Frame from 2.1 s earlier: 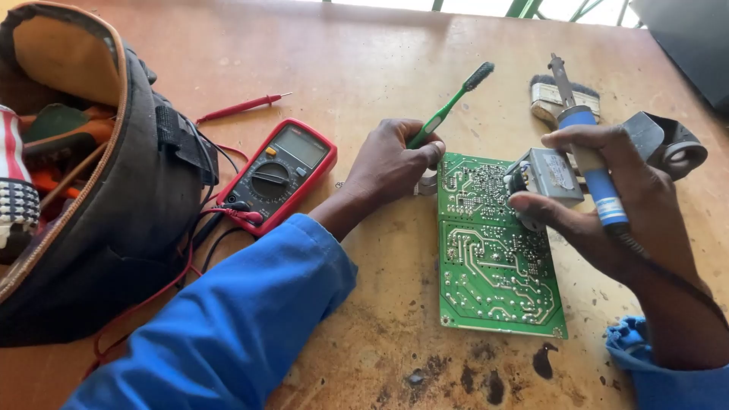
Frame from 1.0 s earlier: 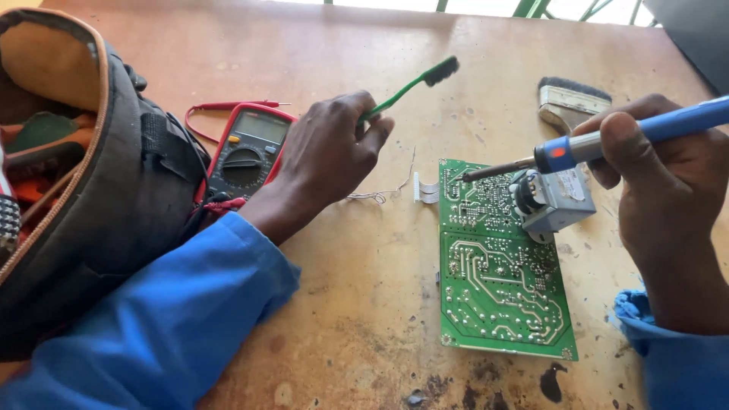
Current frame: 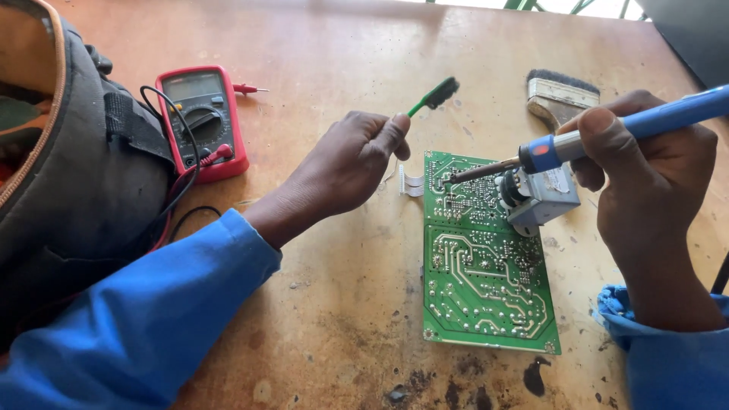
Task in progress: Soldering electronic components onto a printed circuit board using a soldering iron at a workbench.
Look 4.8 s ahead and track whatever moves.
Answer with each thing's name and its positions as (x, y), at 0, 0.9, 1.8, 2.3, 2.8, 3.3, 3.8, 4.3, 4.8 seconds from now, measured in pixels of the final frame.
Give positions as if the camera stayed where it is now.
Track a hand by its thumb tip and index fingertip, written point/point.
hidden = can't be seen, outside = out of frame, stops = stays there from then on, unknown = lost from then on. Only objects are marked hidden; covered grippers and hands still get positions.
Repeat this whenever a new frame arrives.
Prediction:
green toothbrush: (408, 115) (409, 166) (354, 227) (311, 204) (372, 201) (376, 211) (391, 224) (350, 212) (318, 211)
blue soldering iron: (579, 143) (580, 138) (582, 157) (587, 154) (566, 153) (564, 154) (572, 163) (583, 154) (573, 158)
left hand: (406, 117)/(406, 165) (423, 146)/(415, 170) (375, 216)/(357, 226) (345, 197)/(331, 215) (383, 182)/(376, 200) (390, 190)/(381, 207) (409, 206)/(401, 218) (380, 201)/(367, 210) (350, 197)/(337, 210)
right hand: (590, 110)/(571, 132) (578, 108)/(570, 128) (583, 117)/(581, 144) (587, 116)/(579, 140) (577, 116)/(572, 146) (573, 124)/(565, 150) (572, 129)/(571, 151) (587, 121)/(571, 144) (583, 124)/(577, 153)

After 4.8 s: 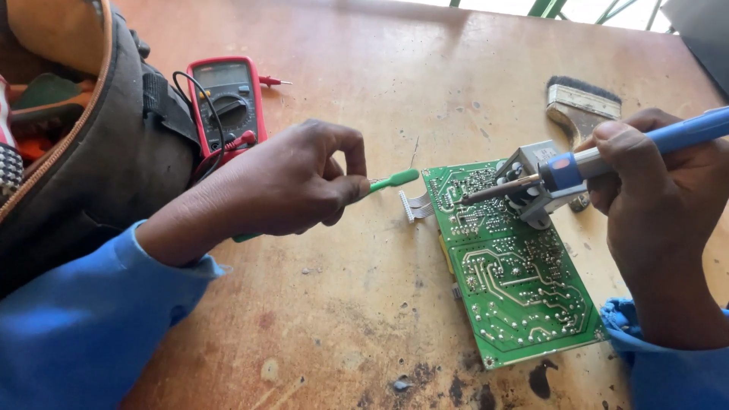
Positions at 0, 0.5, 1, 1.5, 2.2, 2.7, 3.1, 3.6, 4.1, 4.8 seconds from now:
green toothbrush: (336, 200) (355, 205) (380, 213) (396, 231) (374, 228) (327, 213) (373, 214) (392, 221) (370, 238) (332, 206)
blue soldering iron: (592, 163) (588, 165) (586, 182) (586, 184) (608, 173) (589, 171) (590, 180) (593, 180) (651, 165) (584, 183)
left hand: (367, 189)/(354, 200) (383, 186)/(369, 197) (405, 196)/(395, 207) (423, 214)/(411, 223) (402, 218)/(391, 228) (366, 197)/(343, 210) (403, 197)/(386, 208) (419, 202)/(404, 216) (393, 229)/(383, 237) (359, 190)/(352, 201)
right hand: (604, 129)/(597, 158) (601, 132)/(588, 159) (601, 163)/(585, 168) (602, 163)/(586, 175) (623, 148)/(615, 172) (606, 141)/(590, 166) (607, 160)/(580, 167) (604, 162)/(583, 169) (669, 145)/(642, 160) (601, 159)/(582, 175)

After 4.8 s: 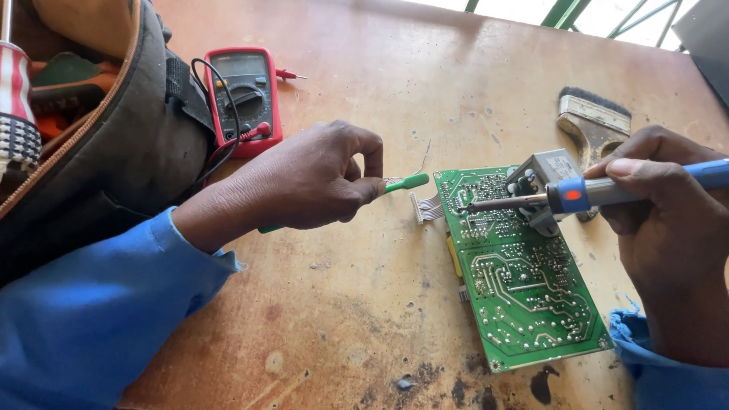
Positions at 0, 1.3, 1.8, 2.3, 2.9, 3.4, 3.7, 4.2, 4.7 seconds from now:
green toothbrush: (347, 200) (390, 216) (394, 230) (381, 229) (346, 210) (369, 200) (411, 227) (392, 234) (348, 212)
blue soldering iron: (600, 191) (601, 193) (631, 191) (628, 137) (602, 178) (598, 189) (600, 190) (653, 179) (613, 192)
left hand: (376, 185)/(368, 197) (418, 203)/(403, 212) (420, 220)/(408, 228) (410, 215)/(393, 223) (379, 198)/(362, 209) (401, 188)/(387, 198) (437, 209)/(424, 221) (419, 224)/(402, 233) (394, 211)/(366, 218)
right hand: (619, 168)/(598, 183) (610, 168)/(603, 186) (640, 175)/(640, 176) (649, 129)/(634, 128) (607, 157)/(597, 168) (608, 173)/(590, 177) (606, 176)/(591, 180) (675, 154)/(659, 169) (622, 170)/(607, 184)

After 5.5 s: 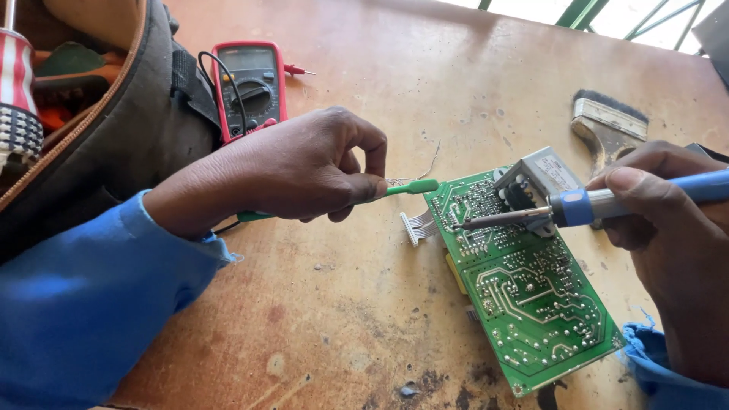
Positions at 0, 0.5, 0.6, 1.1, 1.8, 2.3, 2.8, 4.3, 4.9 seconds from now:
green toothbrush: (344, 199) (384, 215) (398, 223) (370, 238) (313, 193) (382, 211) (384, 207) (342, 208) (354, 204)
blue soldering iron: (604, 204) (601, 210) (601, 213) (632, 201) (631, 202) (609, 207) (605, 199) (596, 198) (593, 205)
left hand: (384, 190)/(363, 202) (418, 201)/(404, 211) (429, 209)/(416, 217) (401, 230)/(384, 237) (354, 191)/(342, 200) (425, 192)/(417, 211) (427, 183)/(441, 198) (386, 193)/(362, 203) (392, 183)/(376, 196)
right hand: (616, 178)/(594, 196) (611, 186)/(597, 207) (610, 187)/(597, 208) (645, 174)/(633, 202) (650, 173)/(632, 201) (627, 177)/(603, 198) (614, 173)/(601, 192) (612, 167)/(590, 188) (600, 189)/(590, 194)

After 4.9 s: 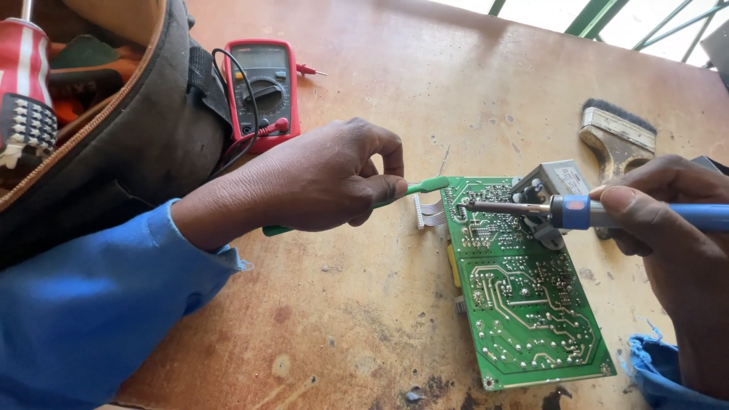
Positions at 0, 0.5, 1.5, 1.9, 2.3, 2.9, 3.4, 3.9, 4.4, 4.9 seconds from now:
green toothbrush: (364, 205) (408, 218) (375, 231) (369, 200) (392, 216) (395, 213) (398, 225) (406, 249) (386, 272) (378, 272)
blue soldering iron: (604, 213) (602, 218) (620, 212) (615, 198) (602, 202) (598, 208) (600, 210) (603, 209) (616, 204) (613, 208)
left hand: (403, 186)/(386, 198) (437, 198)/(427, 206) (410, 225)/(397, 228) (421, 202)/(405, 210) (434, 223)/(429, 232) (432, 220)/(422, 229) (420, 206)/(416, 221) (423, 228)/(411, 235) (416, 261)/(405, 263) (415, 265)/(401, 263)
right hand: (612, 198)/(601, 202) (608, 199)/(601, 211) (630, 187)/(619, 205) (616, 200)/(607, 181) (608, 189)/(592, 192) (603, 203)/(592, 196) (601, 204)/(591, 204) (588, 195)/(581, 203) (598, 190)/(599, 195) (596, 192)/(596, 197)

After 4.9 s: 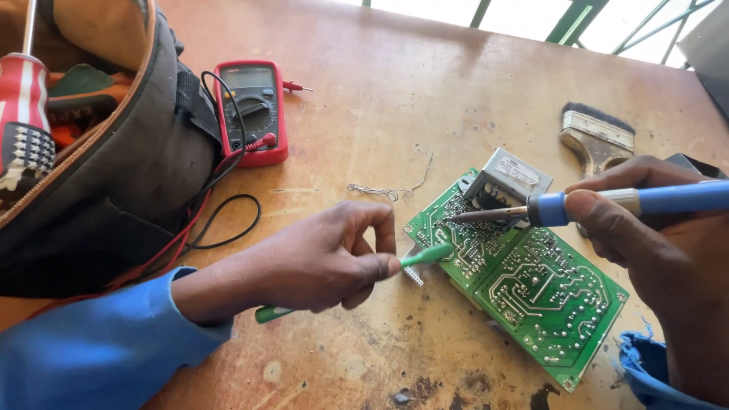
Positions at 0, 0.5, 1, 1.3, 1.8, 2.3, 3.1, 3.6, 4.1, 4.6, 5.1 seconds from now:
green toothbrush: (364, 277) (360, 247) (370, 236) (373, 237) (372, 216) (372, 241) (327, 251) (317, 238) (335, 194) stops
blue soldering iron: (588, 206) (585, 206) (583, 213) (585, 216) (579, 213) (577, 217) (589, 214) (587, 214) (606, 146) (552, 167) (609, 156)
grey metal transformer: (507, 187) (507, 187) (507, 187) (507, 187) (507, 187) (507, 187) (507, 187) (507, 187) (507, 187) (505, 188) (561, 172)
left hand: (400, 268)/(387, 268) (412, 251)/(394, 241) (418, 250)/(401, 241) (419, 251)/(402, 242) (414, 229)/(401, 224) (381, 231)/(407, 244) (369, 247)/(353, 249) (358, 233)/(344, 236) (353, 189)/(347, 174) (413, 246)/(421, 201) (424, 247)/(430, 198)
right hand: (570, 192)/(572, 196) (587, 186)/(579, 202) (594, 195)/(584, 207) (595, 196)/(585, 206) (586, 200)/(574, 203) (579, 204)/(566, 207) (591, 201)/(587, 208) (588, 202)/(584, 207) (585, 176)/(586, 163) (489, 205)/(536, 155) (540, 181)/(594, 137)

